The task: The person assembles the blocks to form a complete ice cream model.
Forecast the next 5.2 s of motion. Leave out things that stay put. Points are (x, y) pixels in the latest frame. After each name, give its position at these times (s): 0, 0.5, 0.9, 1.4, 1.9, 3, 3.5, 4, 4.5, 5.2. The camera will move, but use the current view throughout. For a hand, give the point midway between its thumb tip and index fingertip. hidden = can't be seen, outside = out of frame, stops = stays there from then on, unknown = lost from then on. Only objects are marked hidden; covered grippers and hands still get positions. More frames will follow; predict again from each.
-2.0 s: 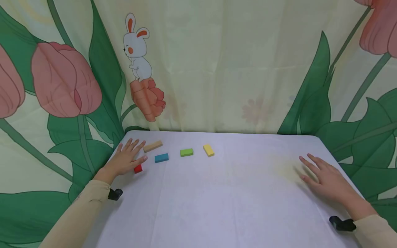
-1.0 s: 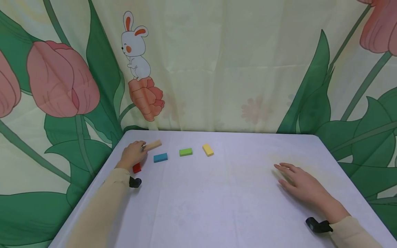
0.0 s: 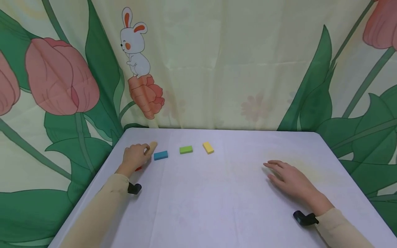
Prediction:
long plain wooden block: (151, 149) (152, 157) (155, 164) (170, 171) (188, 180) (220, 190) (225, 190) stops
yellow block: (208, 147) (208, 147) (208, 147) (208, 147) (208, 147) (208, 147) (208, 147) (208, 146) (212, 148) (217, 152)
left hand: (150, 153) (151, 162) (157, 173) (172, 181) (187, 191) (221, 201) (225, 202) stops
right hand: (269, 171) (260, 169) (259, 168) (254, 163) (244, 159) (224, 151) (217, 151) (214, 150) (219, 150) (225, 154)

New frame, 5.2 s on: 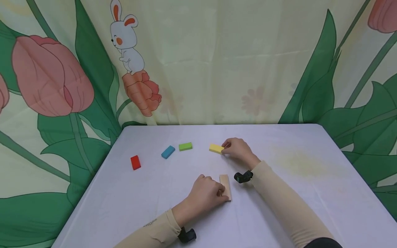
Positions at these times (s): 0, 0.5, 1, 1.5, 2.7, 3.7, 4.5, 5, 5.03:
yellow block: (216, 148) (219, 152) (219, 156) (220, 159) (221, 161) (222, 168) stops
left hand: (228, 199) (229, 197) (227, 193) (222, 177) (213, 159) (213, 164) stops
right hand: (225, 150) (227, 153) (228, 157) (229, 159) (229, 159) (230, 165) (230, 168) stops

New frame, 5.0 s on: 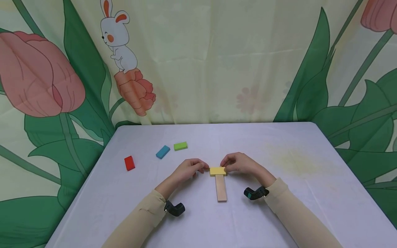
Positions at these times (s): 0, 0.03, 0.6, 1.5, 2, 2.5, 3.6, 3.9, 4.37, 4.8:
green block: (181, 146) (181, 146) (181, 146) (181, 146) (181, 146) (181, 146) (184, 146) (189, 147) (195, 151) (198, 151)
left hand: (208, 166) (208, 167) (208, 167) (176, 155) (164, 150) (175, 146) (182, 147) (185, 147) (191, 151) (195, 152)
right hand: (225, 169) (225, 169) (221, 170) (224, 182) stops

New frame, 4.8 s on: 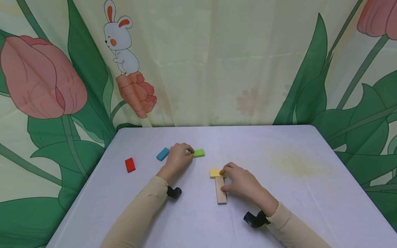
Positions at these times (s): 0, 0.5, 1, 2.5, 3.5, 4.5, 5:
green block: (198, 153) (204, 154) (209, 156) (217, 160) (216, 161) (218, 165) (218, 166)
left hand: (195, 154) (201, 156) (206, 157) (214, 159) (212, 157) (213, 162) (213, 164)
right hand: (223, 183) (223, 184) (223, 184) (223, 183) (228, 161) (229, 165) (229, 166)

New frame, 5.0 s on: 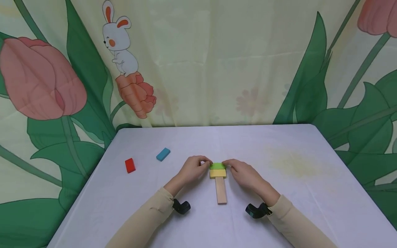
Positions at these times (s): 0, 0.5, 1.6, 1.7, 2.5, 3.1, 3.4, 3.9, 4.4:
left hand: (213, 164) (213, 164) (207, 164) (204, 163) (175, 154) (164, 153) stops
right hand: (229, 166) (224, 172) stops

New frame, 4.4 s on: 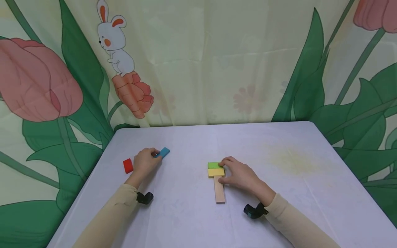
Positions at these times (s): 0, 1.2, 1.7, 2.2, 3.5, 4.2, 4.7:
blue block: (163, 153) (179, 152) (186, 151) (192, 151) (207, 150) (214, 151) (214, 151)
left hand: (161, 155) (177, 154) (184, 153) (189, 152) (204, 151) (211, 151) (208, 148)

